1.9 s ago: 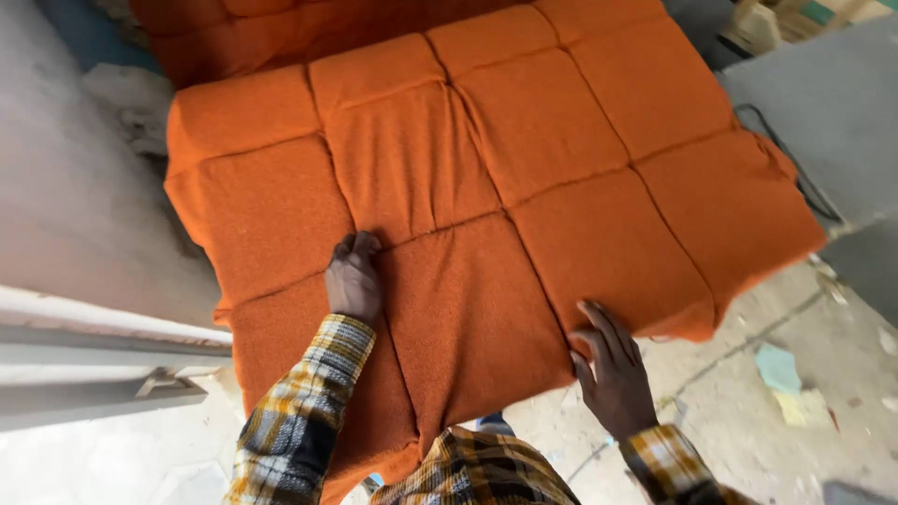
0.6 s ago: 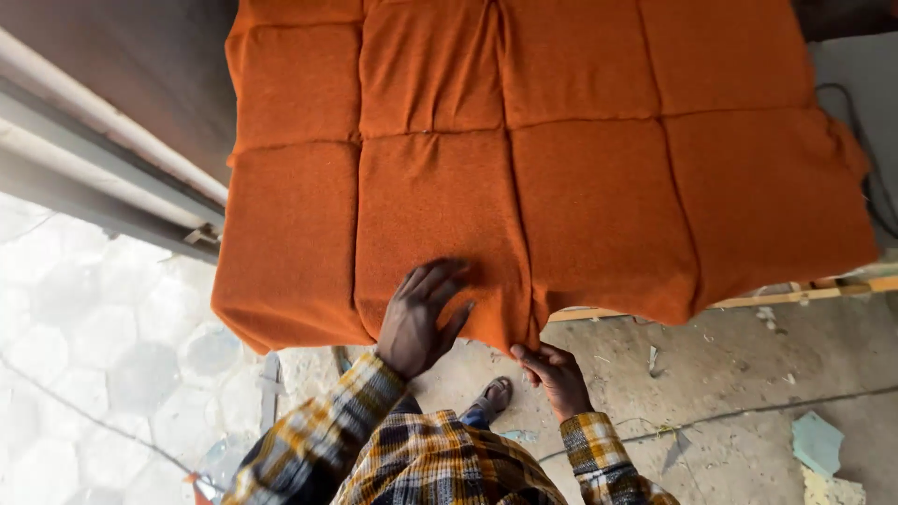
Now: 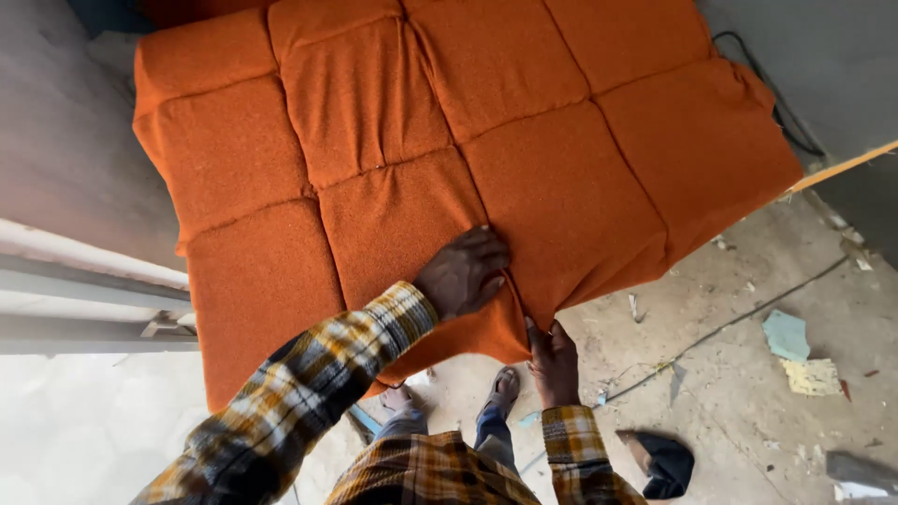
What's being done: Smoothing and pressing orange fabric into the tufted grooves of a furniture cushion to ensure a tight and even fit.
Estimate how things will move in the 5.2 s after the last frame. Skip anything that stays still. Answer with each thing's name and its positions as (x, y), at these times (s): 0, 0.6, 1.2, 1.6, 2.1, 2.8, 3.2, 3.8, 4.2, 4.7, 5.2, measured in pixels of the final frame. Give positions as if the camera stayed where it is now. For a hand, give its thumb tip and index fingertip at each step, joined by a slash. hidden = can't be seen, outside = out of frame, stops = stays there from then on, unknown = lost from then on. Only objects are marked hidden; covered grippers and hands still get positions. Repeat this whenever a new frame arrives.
orange fabric cushion cover: (449, 161) (439, 156) (448, 157) (427, 166) (453, 140) (471, 137) (438, 161) (437, 168) (447, 153) (468, 124) (426, 124)
left hand: (509, 273)/(510, 262) (396, 337)/(422, 309) (400, 335)/(383, 310) (402, 212)/(369, 180) (411, 233)/(345, 195) (412, 202)/(379, 163) (394, 206)/(369, 170) (430, 310)/(352, 257) (451, 396)/(366, 331) (406, 367)/(403, 388) (345, 181)/(345, 167)
right hand: (532, 321)/(531, 317) (554, 290)/(559, 278) (475, 248)/(494, 215) (501, 331)/(522, 294) (480, 330)/(476, 322) (433, 185)/(445, 143) (459, 255)/(489, 214) (472, 384)/(480, 359) (414, 286)/(413, 258) (414, 260)/(404, 255) (372, 183)/(367, 167)

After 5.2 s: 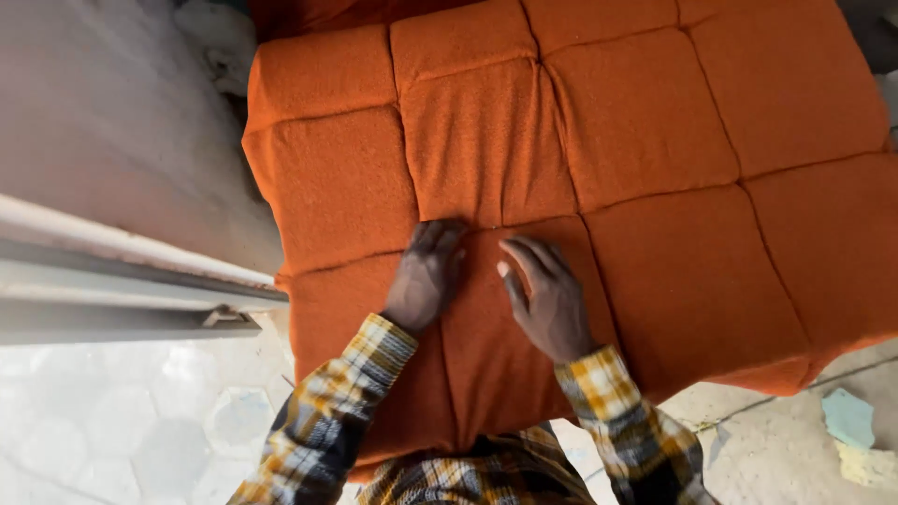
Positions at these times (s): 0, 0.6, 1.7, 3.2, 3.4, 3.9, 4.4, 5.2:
orange fabric cushion cover: (568, 210) (557, 203) (564, 203) (564, 194) (573, 186) (573, 182) (580, 185) (587, 158)
left hand: (465, 251)/(465, 234) (463, 241)/(459, 241) (458, 236)/(454, 244) (544, 119)/(558, 104) (483, 131)/(478, 101) (455, 129)/(433, 97) (457, 132)/(432, 100) (549, 105)/(550, 82)
right hand: (502, 266)/(496, 246) (552, 216)/(550, 218) (517, 159)/(536, 121) (551, 218)/(572, 178) (569, 213)/(576, 185) (522, 112)/(542, 76) (519, 138)/(543, 115) (560, 86)/(566, 87)

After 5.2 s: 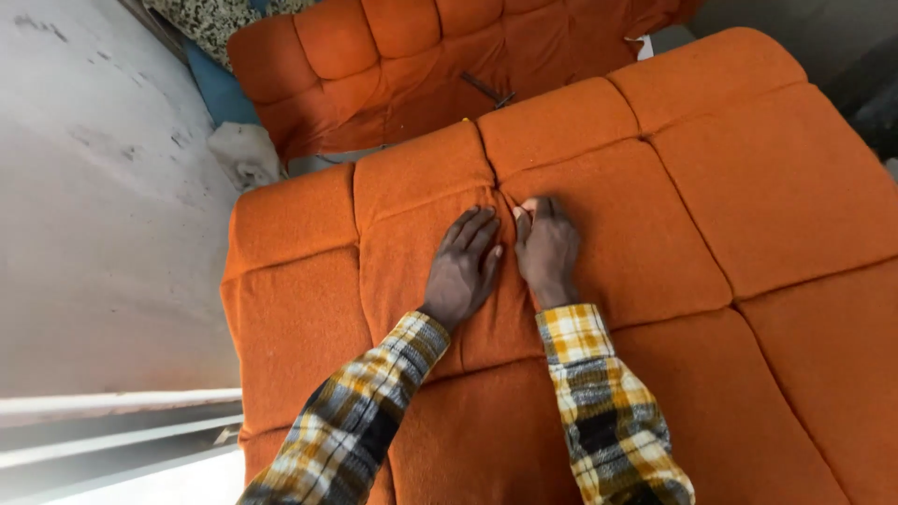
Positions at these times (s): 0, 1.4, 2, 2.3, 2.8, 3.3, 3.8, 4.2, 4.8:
orange fabric cushion cover: (554, 288) (553, 315) (552, 320) (549, 317) (558, 321) (550, 326) (553, 315) (545, 312) (552, 312)
left hand: (500, 245)/(499, 221) (540, 315)/(531, 305) (407, 406)/(410, 371) (389, 406)/(396, 387) (390, 392)/(400, 398) (391, 392)/(397, 393) (371, 339)/(366, 305) (375, 334)/(367, 293) (374, 289)/(371, 259)
right hand: (519, 211)/(528, 209) (515, 203)/(515, 188) (498, 354)/(526, 313) (513, 364)/(513, 341) (573, 347)/(567, 339) (540, 338)/(535, 345) (538, 352)/(536, 346) (536, 354)/(534, 350) (541, 365)/(538, 359)

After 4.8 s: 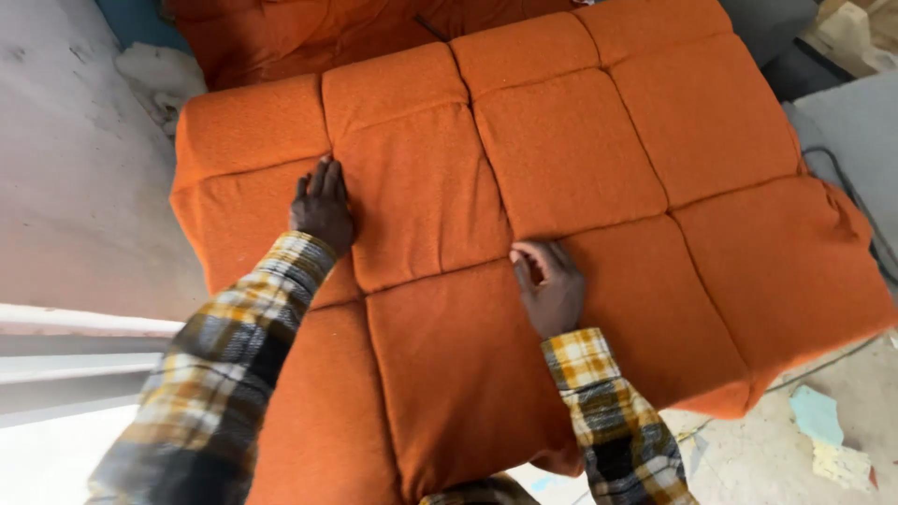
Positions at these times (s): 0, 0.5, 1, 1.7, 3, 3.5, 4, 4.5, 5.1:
left hand: (345, 204)/(341, 173) (362, 253)/(344, 172) (363, 265)/(341, 174) (344, 199)/(335, 160) (333, 236)/(341, 217) (340, 233)/(353, 216) (319, 224)/(327, 244) (301, 252)/(368, 212) (293, 260)/(349, 211)
right hand: (516, 258)/(514, 252) (569, 428)/(466, 423) (443, 379)/(451, 382) (453, 376)/(456, 379) (408, 388)/(430, 384) (377, 399)/(395, 385) (379, 399)/(393, 392) (381, 395)/(393, 388) (388, 437)/(393, 419)

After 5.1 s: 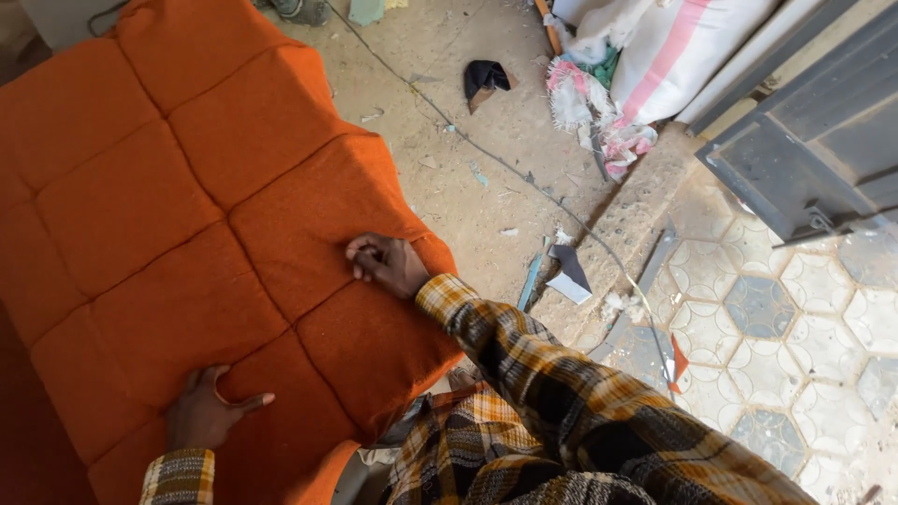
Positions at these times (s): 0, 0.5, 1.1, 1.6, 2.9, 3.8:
orange fabric cushion cover: (196, 238) (196, 238) (196, 238) (196, 238) (237, 255) (236, 237)
left hand: (273, 393)/(226, 369) (275, 388)/(224, 366) (284, 385)/(259, 357) (287, 359)/(275, 348) (177, 417)/(157, 407) (150, 385)/(133, 376)
right hand: (357, 254)/(349, 258) (624, 145)/(650, 122) (415, 294)/(409, 295) (385, 345)/(384, 342) (299, 327)/(304, 320) (288, 327)/(295, 325)

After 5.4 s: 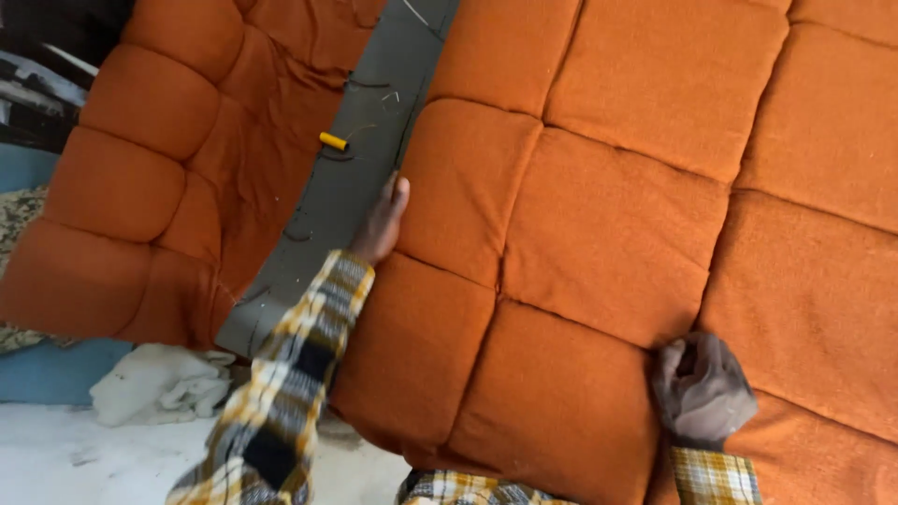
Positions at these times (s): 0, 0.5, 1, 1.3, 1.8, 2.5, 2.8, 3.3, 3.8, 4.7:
orange fabric cushion cover: (638, 231) (636, 192) (606, 195) (610, 197) (656, 217) (664, 255) (660, 249) (662, 270) (669, 282) (660, 263)
left hand: (399, 184)/(395, 170) (428, 108)/(432, 119) (410, 137)/(405, 123) (442, 157)/(423, 112) (508, 193)/(520, 147) (517, 213)/(526, 184) (511, 215)/(518, 185) (497, 229)/(518, 186) (497, 256)/(499, 244) (502, 256)/(501, 235)

